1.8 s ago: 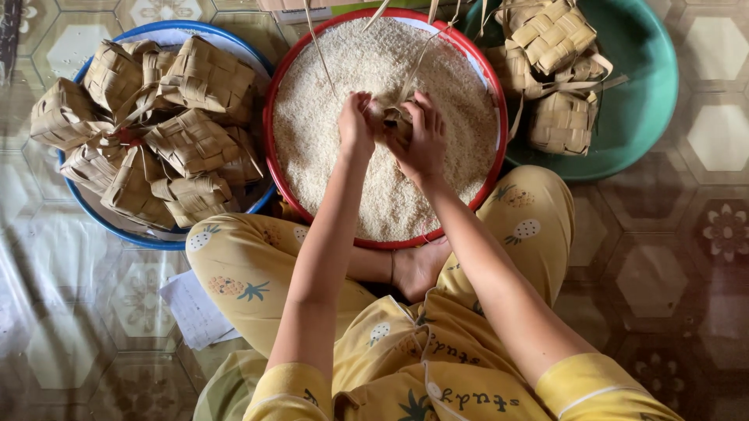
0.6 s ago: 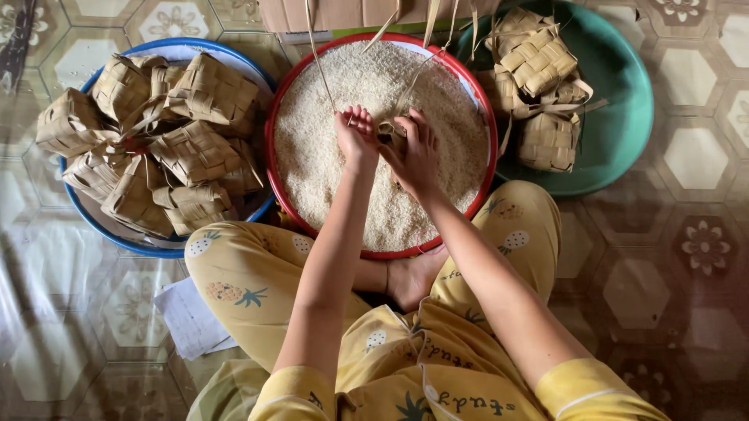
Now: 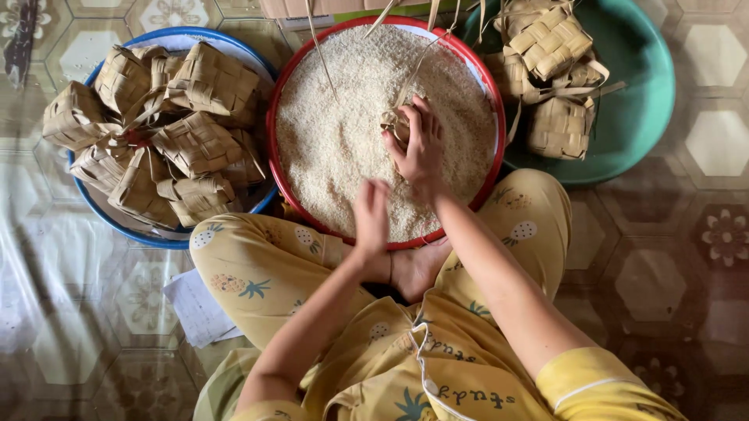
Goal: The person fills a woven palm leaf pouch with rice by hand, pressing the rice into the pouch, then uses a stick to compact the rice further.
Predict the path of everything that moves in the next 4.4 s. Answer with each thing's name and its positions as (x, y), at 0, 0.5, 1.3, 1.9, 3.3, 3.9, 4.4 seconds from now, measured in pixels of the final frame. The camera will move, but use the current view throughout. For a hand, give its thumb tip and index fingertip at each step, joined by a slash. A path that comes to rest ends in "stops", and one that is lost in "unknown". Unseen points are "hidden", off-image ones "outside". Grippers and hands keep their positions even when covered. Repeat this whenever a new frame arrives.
left hand: (386, 184)/(390, 190) (440, 251)/(433, 246) (445, 252)/(444, 248) (449, 243)/(450, 241) (342, 183)/(334, 186) (222, 189)/(209, 187) (258, 179)/(254, 170)

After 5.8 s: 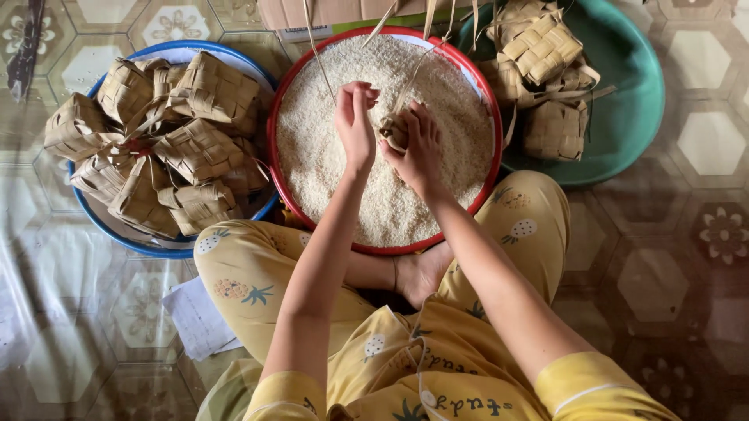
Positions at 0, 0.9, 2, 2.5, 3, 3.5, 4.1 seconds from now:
left hand: (356, 86)/(367, 84) (338, 101)/(351, 106) (342, 109)/(355, 110) (375, 117)/(372, 114) (336, 126)/(342, 126) (372, 113)/(364, 109) (334, 124)/(347, 124)

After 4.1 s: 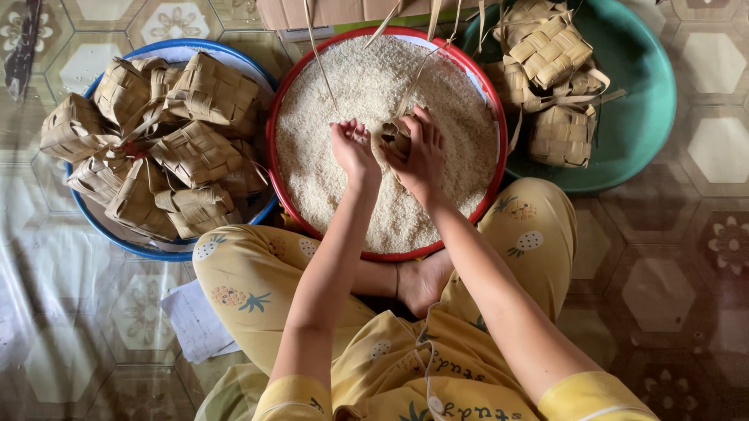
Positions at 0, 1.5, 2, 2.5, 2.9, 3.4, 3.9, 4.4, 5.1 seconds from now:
left hand: (333, 124)/(347, 124) (358, 151)/(357, 144) (354, 135)/(360, 127) (379, 91)/(389, 89) (362, 117)/(356, 114) (343, 104)/(355, 102) (368, 105)/(365, 100) (343, 127)/(351, 123) (372, 111)/(379, 103)

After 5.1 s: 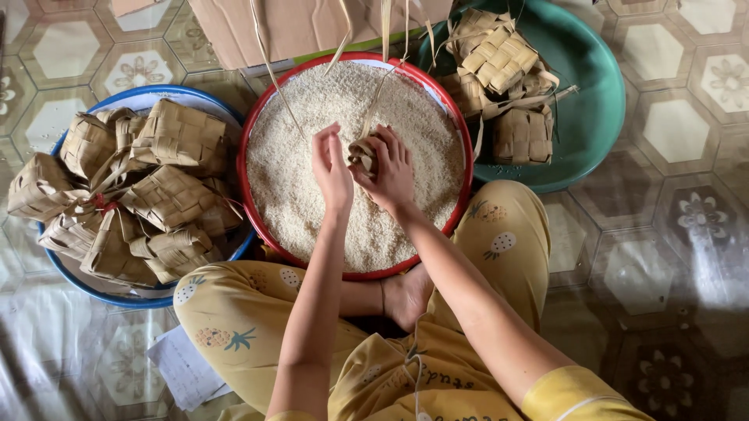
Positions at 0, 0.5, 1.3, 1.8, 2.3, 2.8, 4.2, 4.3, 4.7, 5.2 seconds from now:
left hand: (332, 135)/(338, 127) (335, 150)/(337, 145) (337, 152)/(341, 152) (338, 151)/(342, 152) (340, 149)/(343, 150) (313, 130)/(329, 132) (347, 115)/(365, 117) (343, 112)/(359, 111) (329, 142)/(340, 140) (304, 132)/(325, 132)

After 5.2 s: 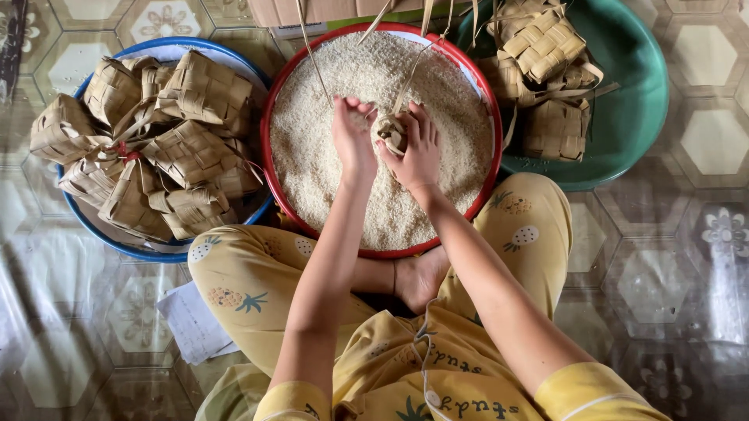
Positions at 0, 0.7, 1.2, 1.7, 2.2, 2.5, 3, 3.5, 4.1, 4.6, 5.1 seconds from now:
left hand: (333, 103)/(355, 105) (349, 123)/(361, 119) (360, 90)/(384, 94) (359, 97)/(368, 103) (350, 97)/(357, 103) (318, 101)/(338, 102) (357, 90)/(368, 99) (333, 99)/(348, 103) (358, 91)/(371, 91) (336, 118)/(350, 116) (393, 90)/(408, 90)

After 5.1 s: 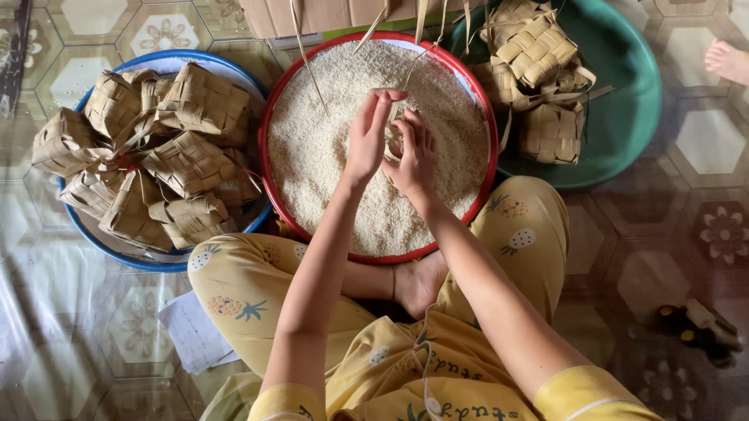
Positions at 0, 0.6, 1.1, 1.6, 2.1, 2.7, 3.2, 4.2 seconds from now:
left hand: (385, 92)/(400, 92) (352, 127)/(361, 124) (341, 111)/(350, 107) (364, 116)/(365, 115) (340, 125)/(346, 123) (361, 119)/(363, 118) (339, 128)/(345, 123) (351, 129)/(351, 126)

